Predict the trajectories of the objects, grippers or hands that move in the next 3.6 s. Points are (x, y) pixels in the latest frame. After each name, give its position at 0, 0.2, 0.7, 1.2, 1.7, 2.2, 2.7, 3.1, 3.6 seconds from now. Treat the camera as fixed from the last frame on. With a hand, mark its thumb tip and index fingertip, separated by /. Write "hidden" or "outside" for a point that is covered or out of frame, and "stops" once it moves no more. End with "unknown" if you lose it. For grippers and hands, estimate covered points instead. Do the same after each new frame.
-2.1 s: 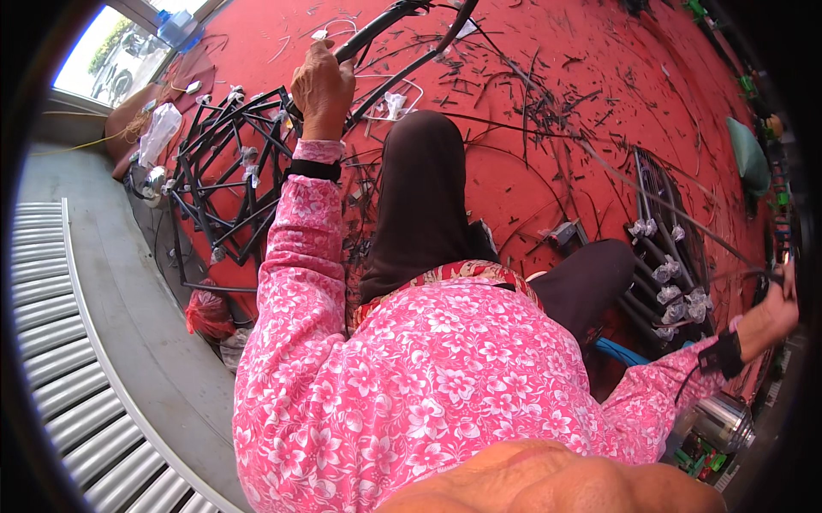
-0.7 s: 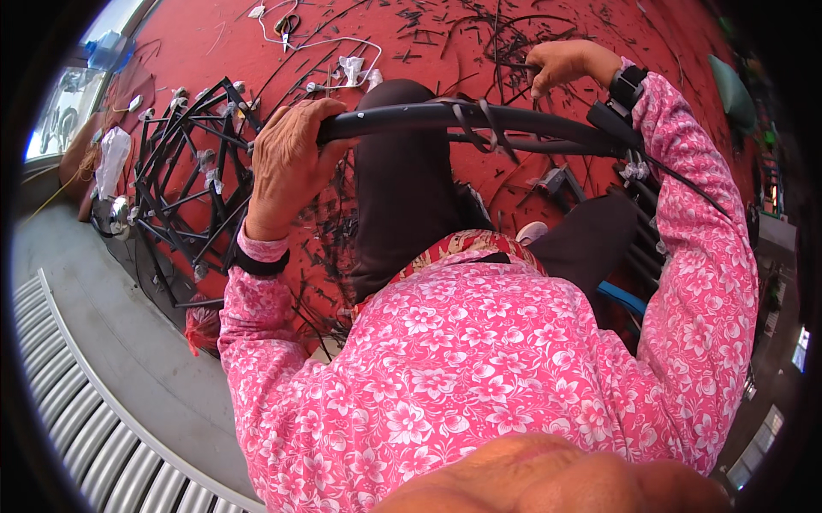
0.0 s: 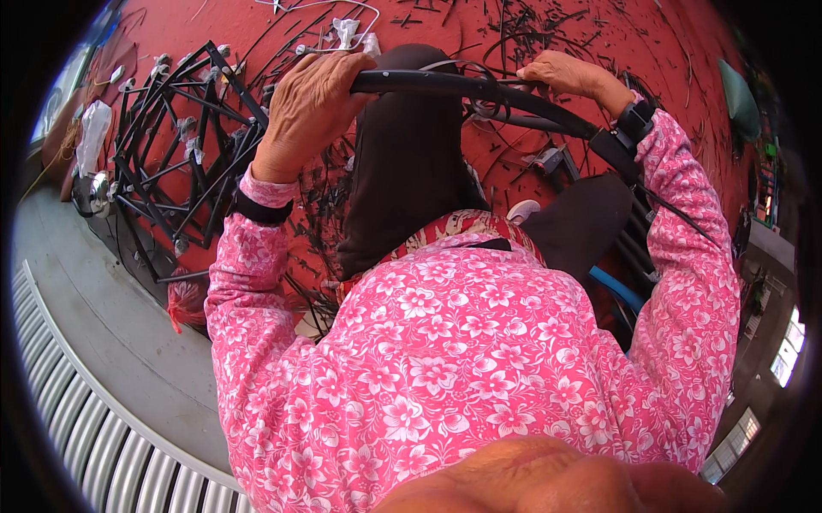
black metal tube frame: (443, 85) (447, 74) (445, 69) (446, 65) (442, 61) stops
long dark plastic rattan strip: (488, 74) (493, 69) (490, 67) (502, 66) (502, 61) (508, 56) stops
left hand: (372, 91)/(370, 60) (381, 79)/(382, 49) (377, 73)/(376, 43) (378, 75)/(377, 45) (380, 73)/(378, 42) (378, 71)/(374, 39) (378, 67)/(376, 36) (380, 63)/(377, 34) (369, 61)/(375, 25)
right hand: (518, 83)/(520, 82) (519, 78)/(517, 77) (509, 91)/(509, 83) (535, 90)/(530, 78) (522, 75)/(521, 57) (517, 82)/(522, 66) (518, 76)/(521, 60) (515, 93)/(518, 67) (516, 111)/(503, 90)

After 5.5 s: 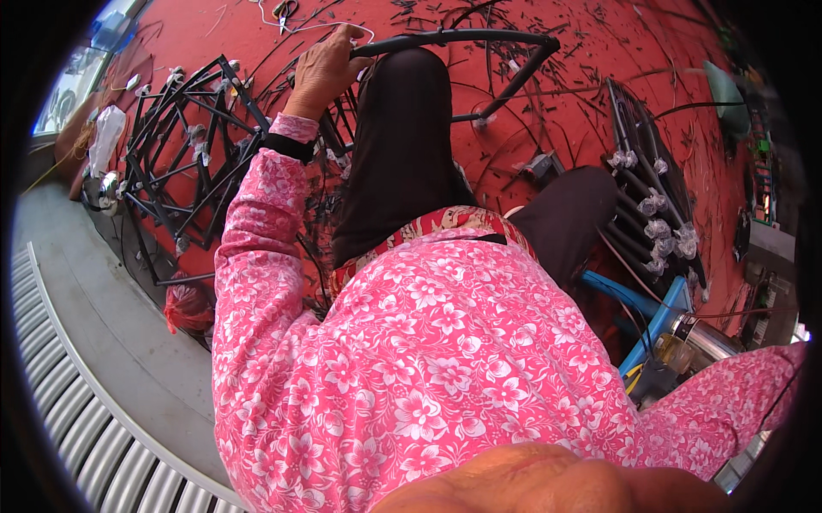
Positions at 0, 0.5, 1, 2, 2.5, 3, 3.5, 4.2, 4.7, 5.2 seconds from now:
black metal tube frame: (437, 37) (456, 98) (445, 69) (510, 44) (537, 36) outside (454, 17) (465, 64) (487, 79) (478, 83)
long dark plastic rattan strip: hidden (488, 90) (505, 78) (568, 73) (687, 153) hidden hidden (407, 29) (383, 92) (378, 110)
left hand: (370, 58)/(359, 33) (411, 101)/(415, 70) (417, 75)/(423, 39) (474, 39)/(478, 11) (486, 19)/(486, 4) outside outside outside (495, 13)/outside (514, 17)/outside

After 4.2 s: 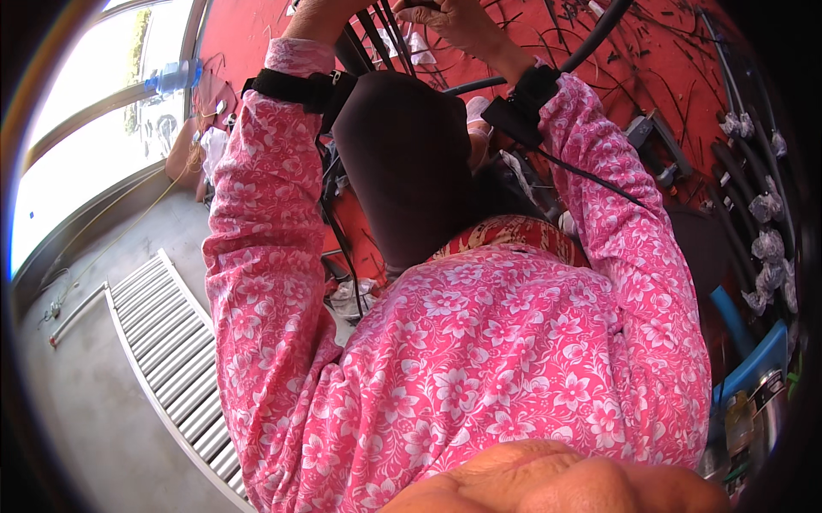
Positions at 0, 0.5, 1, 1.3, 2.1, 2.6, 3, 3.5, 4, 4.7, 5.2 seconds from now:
black metal tube frame: (475, 32) (489, 51) (477, 61) (475, 69) (487, 69) (511, 63) (563, 55) (553, 74) (561, 80) (549, 118) (518, 144)
long dark plastic rattan strip: (401, 15) (444, 67) (447, 86) (450, 92) (458, 103) (448, 97) (520, 101) (528, 112) (540, 70) (523, 90) (511, 143)
left hand: outside outside outside outside outside (469, 2)/outside (519, 67)/(509, 15) (506, 90)/(505, 43) (537, 88)/(531, 45) (524, 135)/(499, 94) (529, 155)/(483, 114)
right hand: (408, 20)/outside (449, 98)/(454, 99) (465, 117)/(453, 102) (470, 119)/(467, 113) (468, 128)/(462, 139) (451, 125)/(453, 131) (513, 113)/(511, 118) (527, 121)/(532, 126) (543, 59)/(550, 65) (511, 71)/(521, 69) (511, 142)/(523, 136)

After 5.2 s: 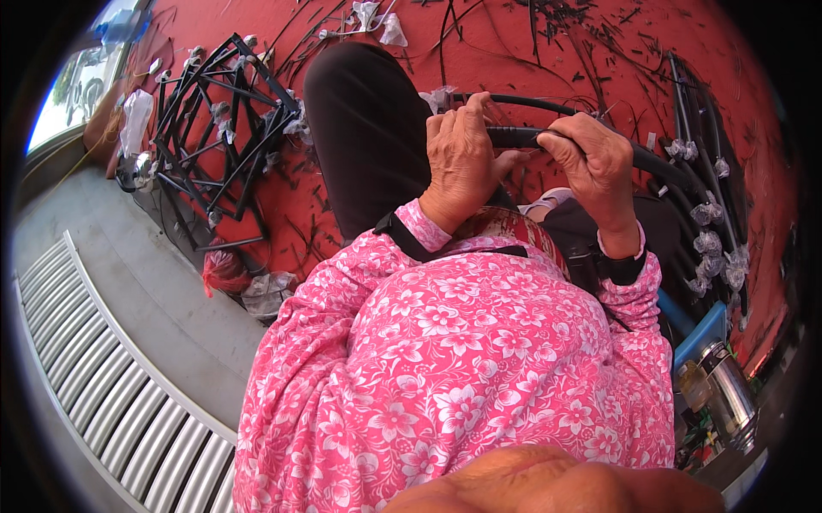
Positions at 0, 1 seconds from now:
black metal tube frame: (529, 139) (537, 161)
left hand: (522, 155)/(488, 99) (471, 186)/(443, 114)
right hand: (540, 133)/(551, 130) (518, 98)/(539, 108)

